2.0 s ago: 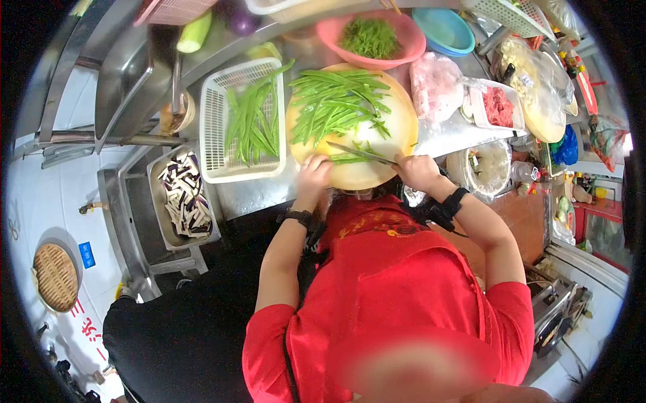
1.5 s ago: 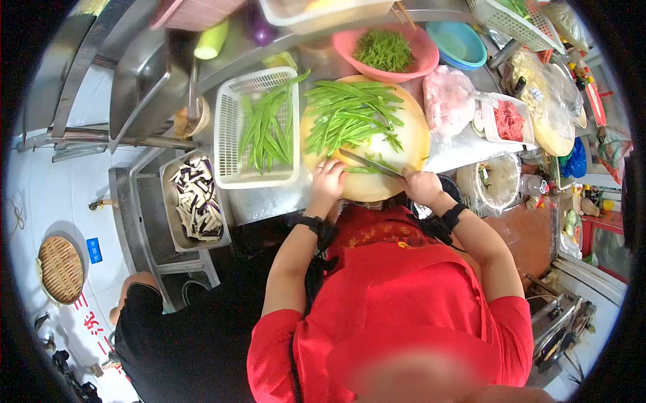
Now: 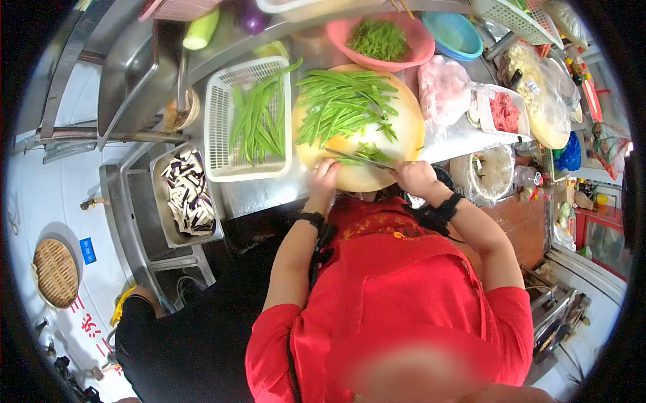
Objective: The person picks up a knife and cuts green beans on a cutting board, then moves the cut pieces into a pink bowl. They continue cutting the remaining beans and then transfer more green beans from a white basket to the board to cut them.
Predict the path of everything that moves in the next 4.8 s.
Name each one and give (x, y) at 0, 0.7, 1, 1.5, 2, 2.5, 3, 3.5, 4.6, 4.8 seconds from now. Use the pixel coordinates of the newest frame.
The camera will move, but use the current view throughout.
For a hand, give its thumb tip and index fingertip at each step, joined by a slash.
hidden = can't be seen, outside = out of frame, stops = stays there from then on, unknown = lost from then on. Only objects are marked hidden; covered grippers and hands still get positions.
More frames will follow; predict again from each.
kitchen cleaver: (366, 160) (363, 161) (356, 161) (362, 161) (355, 160) (358, 159) (398, 145) (419, 156) (427, 112) (396, 156)
small bunch of green beans: (363, 157) (366, 155) (365, 155) (366, 154) (367, 154) (368, 154) (371, 154) (387, 145) hidden hidden
left hand: (336, 169)/(339, 164) (338, 169)/(341, 165) (338, 171)/(337, 169) (333, 168)/(330, 163) (331, 164)/(329, 162) (331, 160)/(326, 156) (365, 165)/(351, 147) (387, 152)/(376, 137) (341, 83)/(339, 81) (342, 115)/(340, 99)
right hand: (392, 174)/(399, 169) (387, 175)/(396, 171) (378, 175)/(387, 171) (385, 177)/(393, 170) (378, 177)/(385, 171) (382, 178)/(391, 174) (434, 170)/(433, 157) (439, 173)/(429, 159) (464, 140)/(459, 126) (433, 177)/(428, 163)

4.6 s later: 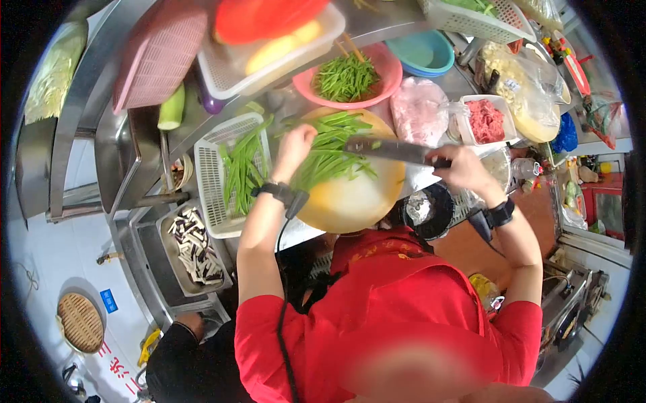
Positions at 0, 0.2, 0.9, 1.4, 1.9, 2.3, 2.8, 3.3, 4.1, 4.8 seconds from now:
kitchen cleaver: (397, 151) (375, 198) (382, 187) (381, 186) (380, 185) (376, 195) (375, 194) (375, 195) (364, 201) (357, 202)
small bunch of green beans: hidden hidden (327, 171) (328, 189) (338, 200) (342, 208) (347, 202) (349, 205) (345, 205) (339, 207)
left hand: (313, 132)/(312, 129) (321, 162)/(316, 147) (320, 166)/(318, 157) (317, 200)/(318, 190) (325, 203)/(326, 193) (331, 213)/(333, 204) (334, 212)/(336, 201) (339, 212)/(339, 203) (330, 216)/(335, 209) (324, 219)/(322, 213)
right hand: (438, 174)/(432, 159) (413, 212)/(407, 199) (411, 207)/(412, 200) (406, 207)/(410, 204) (405, 207)/(411, 204) (405, 212)/(410, 208) (403, 210)/(407, 206) (404, 211)/(406, 203) (391, 213)/(398, 207) (384, 211)/(392, 206)

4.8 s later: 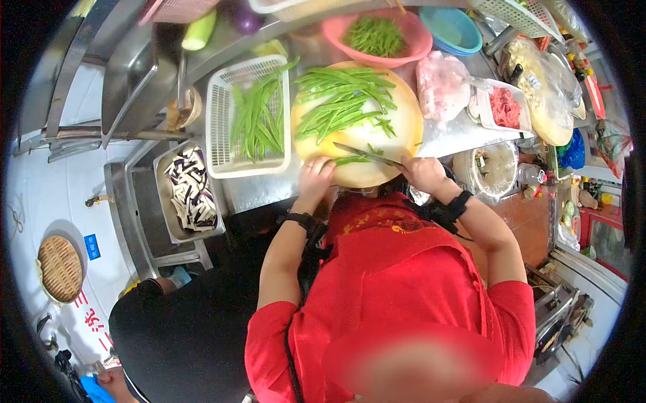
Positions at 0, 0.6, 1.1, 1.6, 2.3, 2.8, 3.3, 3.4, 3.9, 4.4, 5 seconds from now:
kitchen cleaver: (372, 156) (363, 157) (366, 155) (359, 157) (357, 157) (358, 159) (363, 155) (364, 154) (374, 155) (367, 171) (377, 154)
small bunch of green beans: (352, 159) (356, 156) (357, 155) (360, 154) (359, 153) (358, 154) (363, 151) (362, 151) (362, 150) (361, 151) (365, 140)
left hand: (335, 169)/(334, 162) (333, 166)/(335, 160) (333, 168)/(333, 162) (333, 167)/(335, 161) (330, 165)/(332, 162) (330, 165)/(328, 163) (332, 162)/(330, 161) (333, 161)/(330, 160) (325, 155)/(321, 152) (323, 136)/(317, 130) (324, 138)/(319, 130)
right hand: (399, 169)/(407, 166) (392, 171)/(400, 167) (392, 171)/(400, 167) (387, 172)/(395, 169) (384, 173)/(393, 169) (383, 172)/(392, 168) (387, 172)/(396, 169) (387, 170)/(397, 166) (397, 171)/(407, 169) (396, 183)/(404, 178) (404, 170)/(414, 166)

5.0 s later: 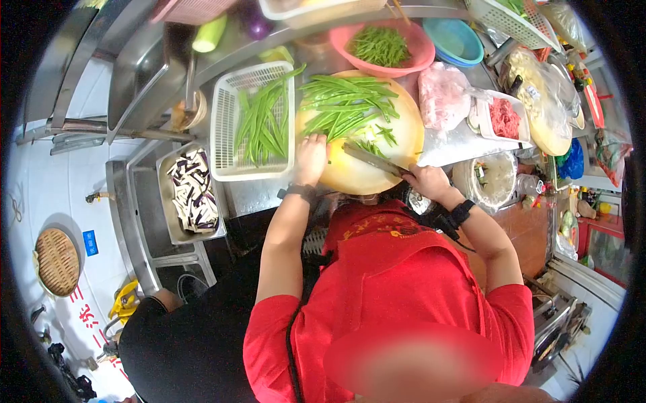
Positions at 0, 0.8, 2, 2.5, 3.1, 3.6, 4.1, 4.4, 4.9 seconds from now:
kitchen cleaver: (378, 162) (385, 149) (389, 161) (382, 157) (379, 156) (376, 156) (385, 156) stops
small bunch of green beans: (367, 148) (376, 135) stops
small bunch of green beans: hidden (341, 163) (358, 167) (361, 168) (363, 168) (360, 168) stops
left hand: (327, 145)/(322, 137) (322, 176)/(319, 169) (352, 159)/(351, 155) (351, 158)/(350, 155) (353, 159)/(352, 156) (348, 166)/(345, 161) (342, 177)/(343, 170) (339, 171)/(342, 165) (341, 172)/(349, 165)

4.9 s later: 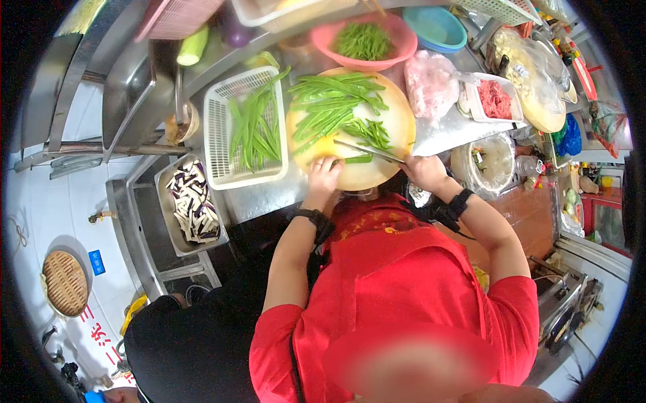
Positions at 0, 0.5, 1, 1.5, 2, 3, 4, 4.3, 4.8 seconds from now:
kitchen cleaver: (376, 151) (369, 154) (368, 155) (361, 156) (362, 156) (350, 162) (438, 134) (429, 135) (425, 90)
small bunch of green beans: (368, 131) (368, 131) (368, 131) (368, 131) (368, 131) (368, 131) (370, 131) (376, 126) (380, 80)
small bunch of green beans: (353, 159) (352, 160) (347, 158) (352, 157) (356, 155) (363, 152) (373, 146) (379, 134) (382, 84)
left hand: (336, 170)/(343, 162) (332, 171)/(342, 161) (321, 171)/(325, 164) (327, 170)/(332, 163) (330, 172)/(335, 165) (325, 172)/(325, 167) (378, 162)/(362, 134) (389, 140)/(373, 117) (388, 84)/(382, 71)
right hand: (402, 167)/(409, 163) (396, 168)/(405, 164) (393, 167)/(403, 164) (389, 167)/(399, 163) (387, 168)/(391, 158) (377, 175)/(385, 169) (473, 150)/(462, 134) (461, 148)/(449, 135) (452, 110)/(444, 93)

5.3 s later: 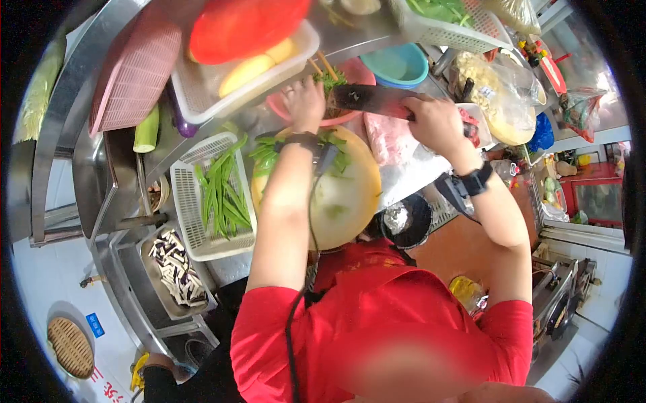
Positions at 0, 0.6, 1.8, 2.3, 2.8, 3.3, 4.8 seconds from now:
kitchen cleaver: (382, 101) (345, 220) (355, 202) (359, 206) (358, 205) (357, 214) (339, 214)
small bunch of green beans: hidden hidden (301, 203) (317, 214) (327, 217) stops
left hand: (323, 85)/(310, 77) (302, 197)/(291, 188) (291, 225)/(286, 217) (309, 227)/(304, 219) (313, 228)/(316, 222) (310, 230)/(313, 225) (306, 231)/(307, 227)
right hand: (417, 118)/(410, 109) (382, 230)/(376, 222) (386, 219)/(389, 216) (390, 222)/(393, 219) (388, 219)/(392, 215) (389, 223)/(394, 218) (366, 221)/(373, 215)

